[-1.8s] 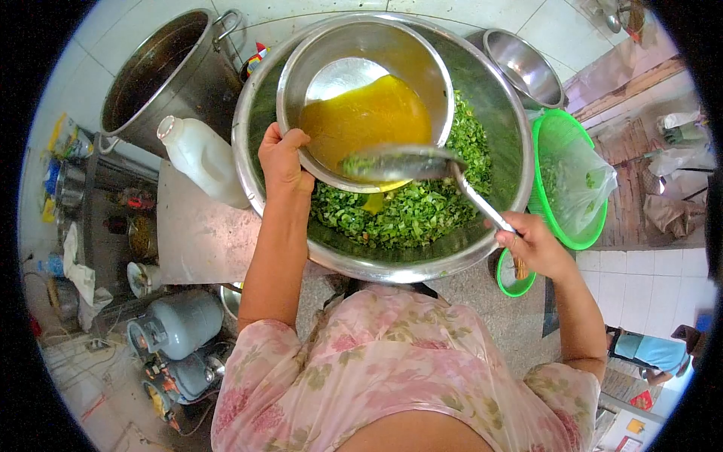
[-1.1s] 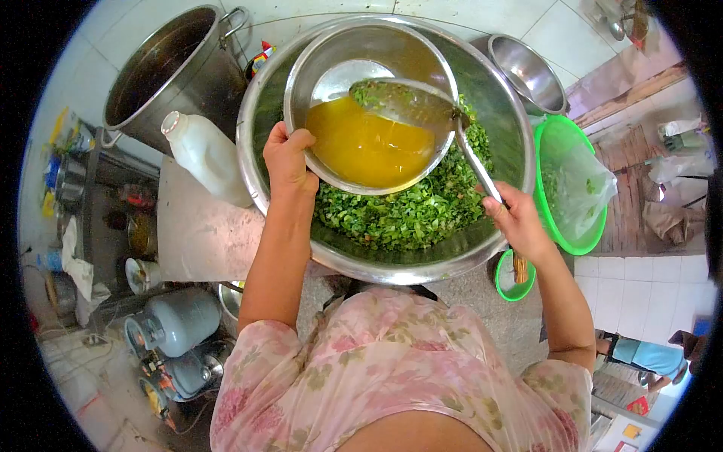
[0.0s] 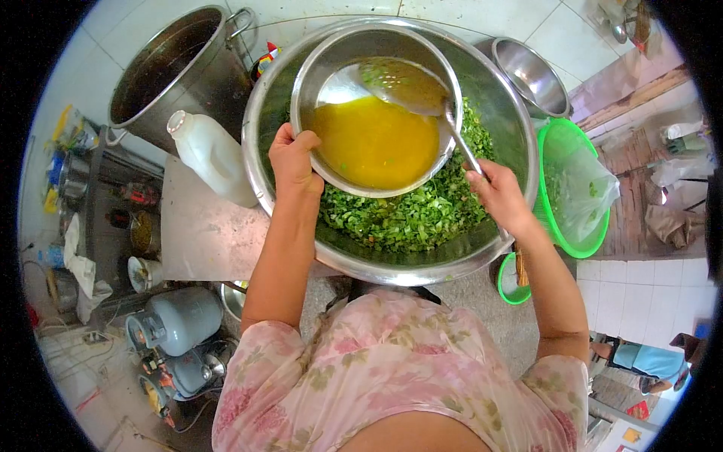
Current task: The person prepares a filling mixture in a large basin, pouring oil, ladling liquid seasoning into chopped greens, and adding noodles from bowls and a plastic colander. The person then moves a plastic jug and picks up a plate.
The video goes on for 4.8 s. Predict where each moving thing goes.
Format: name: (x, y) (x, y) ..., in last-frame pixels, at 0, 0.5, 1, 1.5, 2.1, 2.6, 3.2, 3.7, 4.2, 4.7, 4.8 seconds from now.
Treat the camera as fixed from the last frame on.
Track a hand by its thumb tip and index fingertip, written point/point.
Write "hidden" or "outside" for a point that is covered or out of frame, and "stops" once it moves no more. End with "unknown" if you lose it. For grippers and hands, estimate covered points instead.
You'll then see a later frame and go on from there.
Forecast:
perforated steel skimmer: (404, 87) (395, 89) (396, 148) (419, 118) (424, 83) (420, 94) (421, 140) (394, 102) (393, 147) (391, 100) (375, 98)
right hand: (468, 177)/(467, 175) (465, 186)/(457, 182) (481, 233)/(472, 232) (496, 205)/(490, 204) (490, 175)/(488, 174) (485, 192)/(476, 187) (504, 223)/(497, 213) (470, 194)/(462, 190) (477, 226)/(471, 218) (468, 194)/(460, 189) (451, 189)/(444, 188)

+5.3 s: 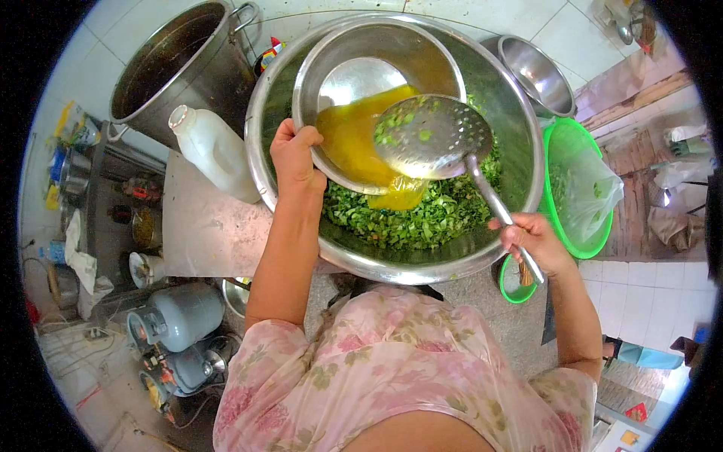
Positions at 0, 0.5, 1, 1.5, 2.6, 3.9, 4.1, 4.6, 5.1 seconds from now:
perforated steel skimmer: (432, 136) (414, 131) (426, 83) (416, 97) (409, 150) (417, 93) (415, 106) (397, 121) (425, 120)
right hand: (503, 228)/(492, 225) (492, 219)/(490, 221) (491, 183)/(489, 186) (483, 198)/(473, 194) (489, 233)/(483, 226) (483, 178)/(485, 168) (482, 200)/(476, 191) (471, 208)/(465, 202) (499, 216)/(490, 208)

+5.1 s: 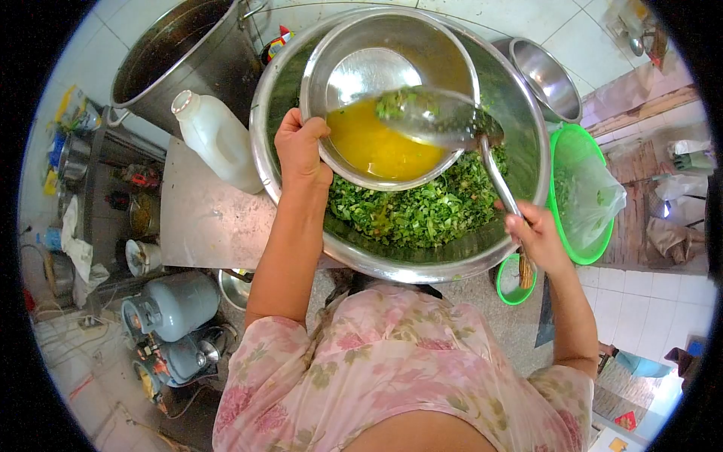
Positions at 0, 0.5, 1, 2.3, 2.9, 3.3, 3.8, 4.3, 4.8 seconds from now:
steel bowl of yellow oil: (390, 99) (387, 101) (389, 100) (396, 70) (399, 63) (380, 60) (230, 90) (79, 240) (66, 295)
perforated steel skimmer: (435, 118) (387, 139) (450, 105) (463, 201) stops
left hand: (326, 124)/(311, 121) (324, 126)/(307, 124) (325, 125)/(308, 124) (326, 110)/(308, 104) (356, 98)/(344, 98) (341, 90)/(330, 85) (177, 150)/(176, 133) (80, 298)/(80, 286) (80, 325)/(77, 324)
right hand: (507, 219)/(497, 210) (475, 219)/(467, 215) (510, 207)/(503, 200) (495, 131)/(486, 138) (436, 129)/(416, 142) (546, 119)/(546, 141) (454, 171)/(453, 148) (417, 165)/(415, 152) (431, 137)/(432, 136)

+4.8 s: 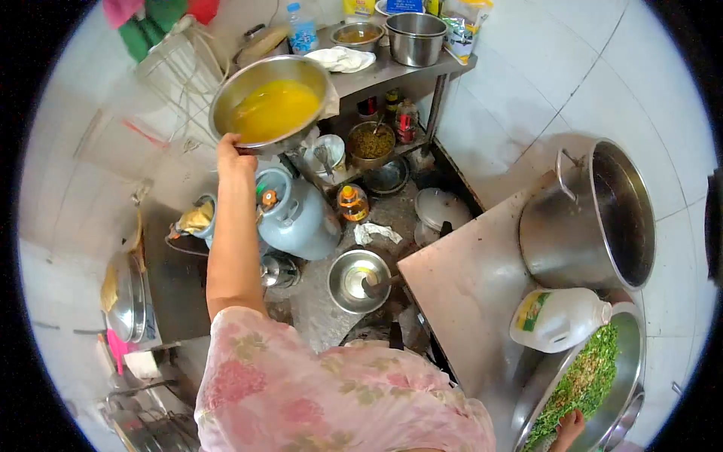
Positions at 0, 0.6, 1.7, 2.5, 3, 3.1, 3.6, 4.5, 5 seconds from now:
steel bowl of yellow oil: (272, 104) (278, 95) (291, 96) stops
long-handled metal ladle: hidden (600, 281) (613, 240) (638, 252) (635, 249) (634, 247) (648, 250) (634, 428) (600, 424)
left hand: (238, 142)/(235, 134) (253, 134)/(246, 132) (257, 171)/(267, 178) (291, 170)/(296, 181) (288, 178)/(295, 187) (286, 182)/(293, 190) (295, 181)/(299, 192) (350, 171)/(354, 187) (332, 178)/(336, 193)
right hand: (575, 412)/(574, 410) (623, 389)/(622, 386) (628, 214)/(625, 225) (691, 273)/(683, 269) (686, 261)/(678, 260) (686, 258)/(677, 258) (695, 299)/(690, 298) unknown

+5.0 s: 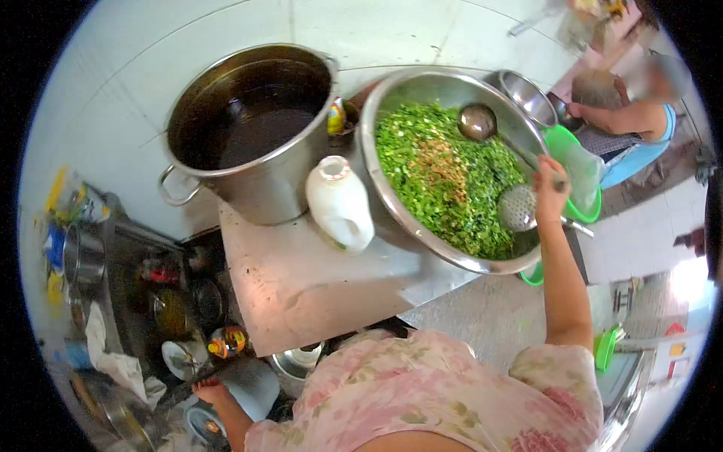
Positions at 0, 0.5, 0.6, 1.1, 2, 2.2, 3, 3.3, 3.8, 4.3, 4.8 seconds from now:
perforated steel skimmer: (519, 208) (519, 208) (519, 208) (519, 208) (532, 181) (537, 168) (544, 92) (622, 146) (606, 243) (618, 246) (617, 244)
long-handled metal ladle: (508, 147) (370, 54) (322, 66) (344, 95) hidden hidden hidden hidden hidden hidden hidden
white patterned noodle bowl: hidden hidden hidden hidden hidden hidden hidden hidden hidden (604, 145) (535, 111)
left hand: (188, 385)/(200, 387) (194, 391)/(202, 392) (195, 391)/(201, 390) (198, 394)/(211, 398) (369, 313)/(383, 311) (371, 320)/(384, 316) (511, 331)/(510, 325) (574, 237)/(563, 241) (606, 248)/(599, 252) (624, 168)/(623, 168) (553, 128)/(548, 127)
right hand: (544, 167)/(543, 163) (480, 53)/(464, 52) (392, 37)/(386, 42) (372, 83)/(369, 90) (571, 202)/(568, 183) (575, 181)/(571, 164) (563, 108)/(562, 102) (622, 160)/(619, 162) (608, 254)/(608, 255) (620, 255)/(620, 256) (619, 250)/(619, 250)

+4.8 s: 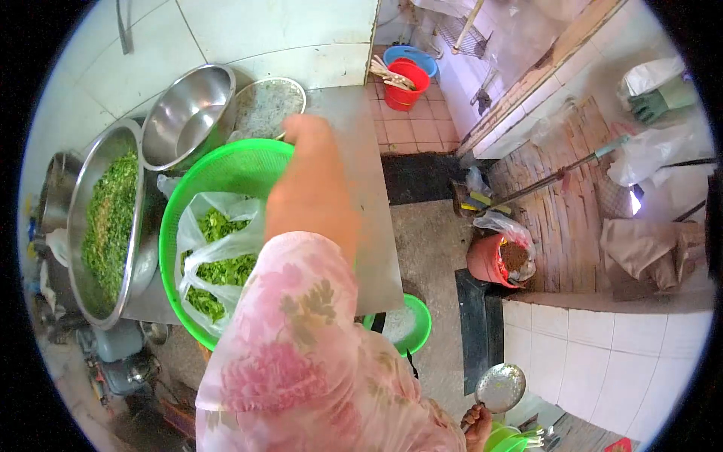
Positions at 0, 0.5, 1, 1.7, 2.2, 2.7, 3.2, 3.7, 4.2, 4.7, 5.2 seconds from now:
perforated steel skimmer: (500, 388) (500, 341) (509, 360) (382, 435) (39, 255) (69, 261) (63, 243) (60, 249) (48, 221) (37, 240) hidden
white patterned noodle bowl: (267, 110) (297, 115) (389, 122) (156, 288) (89, 242) (86, 234) (89, 234) (88, 238) (83, 240) (73, 205) (68, 191)
left hand: (318, 135)/(313, 132) (321, 128)/(322, 125) (394, 147)/(394, 140) (132, 368)/(136, 359) (70, 287)/(72, 270) (71, 269)/(73, 251) (73, 271)/(78, 254) (73, 274)/(77, 258) (68, 277)/(69, 261) (58, 249)/(54, 234) (52, 237)/(43, 224)
right hand: (484, 407)/(480, 409) (487, 368)/(485, 365) (492, 386)/(489, 385) (393, 441)/(392, 434) (65, 232)/(59, 216) (84, 252)/(85, 257) (82, 239)/(85, 239) (80, 247)/(81, 255) (74, 212)/(74, 197) (62, 223)/(54, 212) (52, 206)/(42, 202)

